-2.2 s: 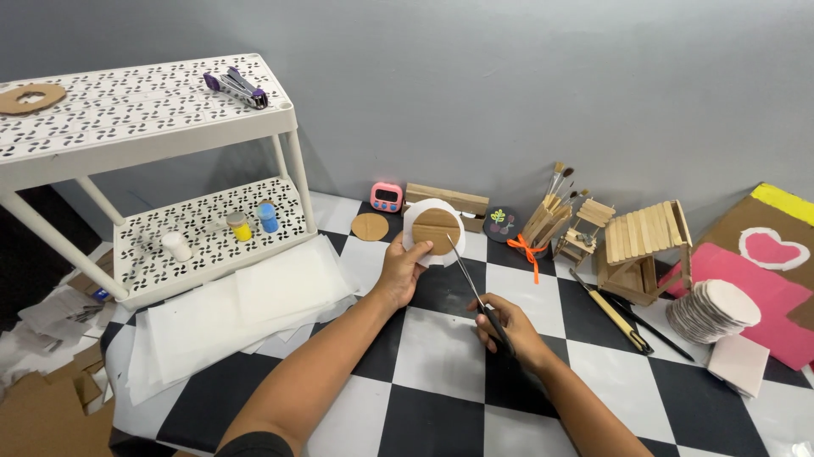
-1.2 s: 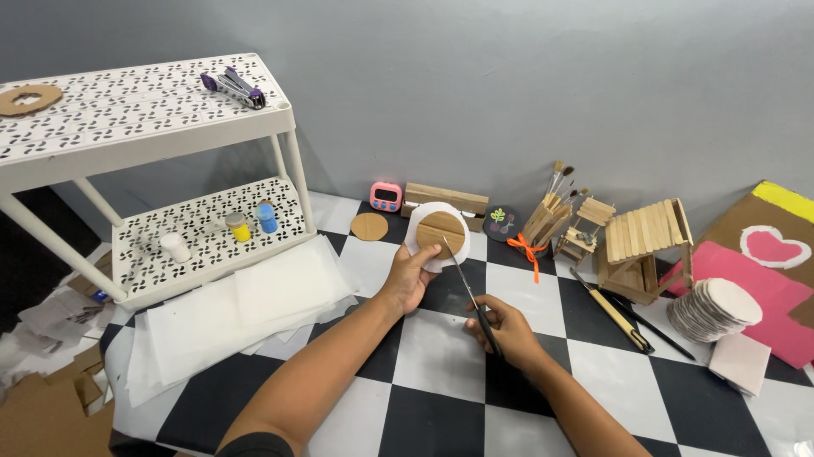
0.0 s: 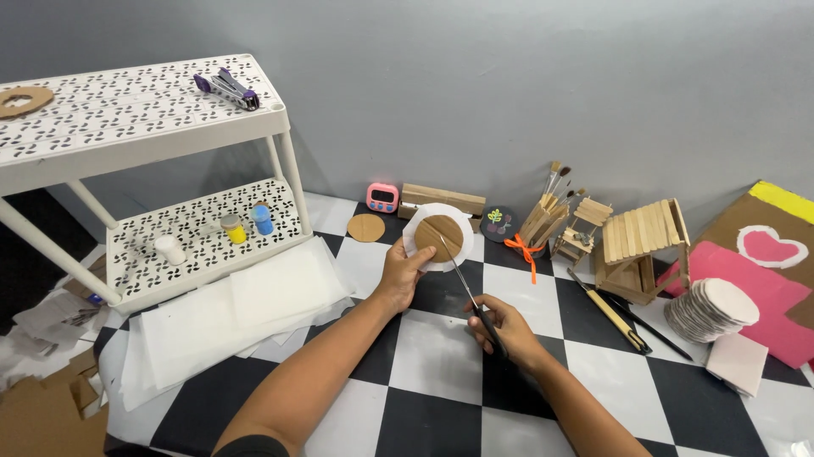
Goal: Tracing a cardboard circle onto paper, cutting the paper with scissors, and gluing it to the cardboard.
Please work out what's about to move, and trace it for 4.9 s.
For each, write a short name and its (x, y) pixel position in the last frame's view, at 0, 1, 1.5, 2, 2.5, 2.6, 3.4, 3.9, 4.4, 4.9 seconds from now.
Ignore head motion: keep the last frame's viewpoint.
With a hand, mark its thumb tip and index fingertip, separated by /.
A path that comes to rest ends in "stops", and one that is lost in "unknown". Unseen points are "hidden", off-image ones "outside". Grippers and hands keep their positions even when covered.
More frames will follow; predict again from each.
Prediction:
black-handled scissors: (474, 305) (476, 304) (475, 305) (474, 306) (478, 303) (478, 301) (478, 305) (497, 289) (517, 295) (549, 298)
creased brown cardboard circle: (438, 237) (433, 233) (439, 237) (439, 235) (432, 230) (436, 233) (438, 234) (420, 231) (444, 284) (444, 291)
round white paper piece: (438, 236) (433, 230) (439, 234) (439, 234) (432, 229) (436, 233) (438, 236) (417, 231) (445, 282) (448, 290)
left hand: (437, 249)/(428, 233) (430, 243)/(419, 230) (435, 247)/(425, 233) (445, 249)/(434, 234) (434, 243)/(421, 229) (436, 247)/(424, 231) (435, 246)/(426, 229) (417, 240)/(406, 223) (433, 291)/(438, 262) (435, 294)/(437, 276)
right hand: (466, 322)/(464, 310) (465, 319)/(464, 311) (465, 319)/(464, 310) (462, 322)/(464, 310) (468, 315)/(465, 307) (468, 315)/(466, 308) (465, 321)/(466, 310) (500, 318)/(506, 293) (526, 320)/(533, 300) (555, 315)/(551, 300)

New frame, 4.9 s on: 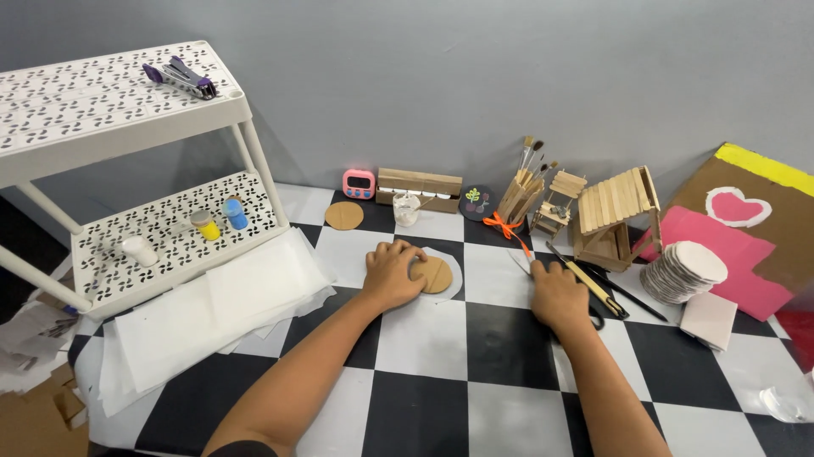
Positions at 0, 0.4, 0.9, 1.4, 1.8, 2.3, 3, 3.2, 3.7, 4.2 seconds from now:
black-handled scissors: (534, 274) (577, 298) stops
creased brown cardboard circle: (431, 275) (458, 290) (466, 269) (448, 282) stops
round white paper piece: (435, 274) (450, 277) (449, 285) (447, 286) (448, 284) (449, 283) (448, 282) stops
left hand: (422, 279)/(423, 261) (439, 287)/(447, 273) (426, 284)/(438, 257) (421, 279)/(434, 267) (434, 283)/(435, 269) (439, 285)/(440, 270) (435, 282)/(440, 269) (416, 264)/(431, 258) (402, 237)/(383, 211) (415, 234)/(401, 211)
right hand: (541, 290)/(537, 276) (463, 291)/(477, 278) (471, 283)/(477, 282) (460, 298)/(457, 296) (469, 291)/(462, 287) (479, 282)/(467, 278) (468, 289)/(458, 285) (466, 288)/(457, 286) (463, 293)/(449, 288) (462, 291)/(448, 284)

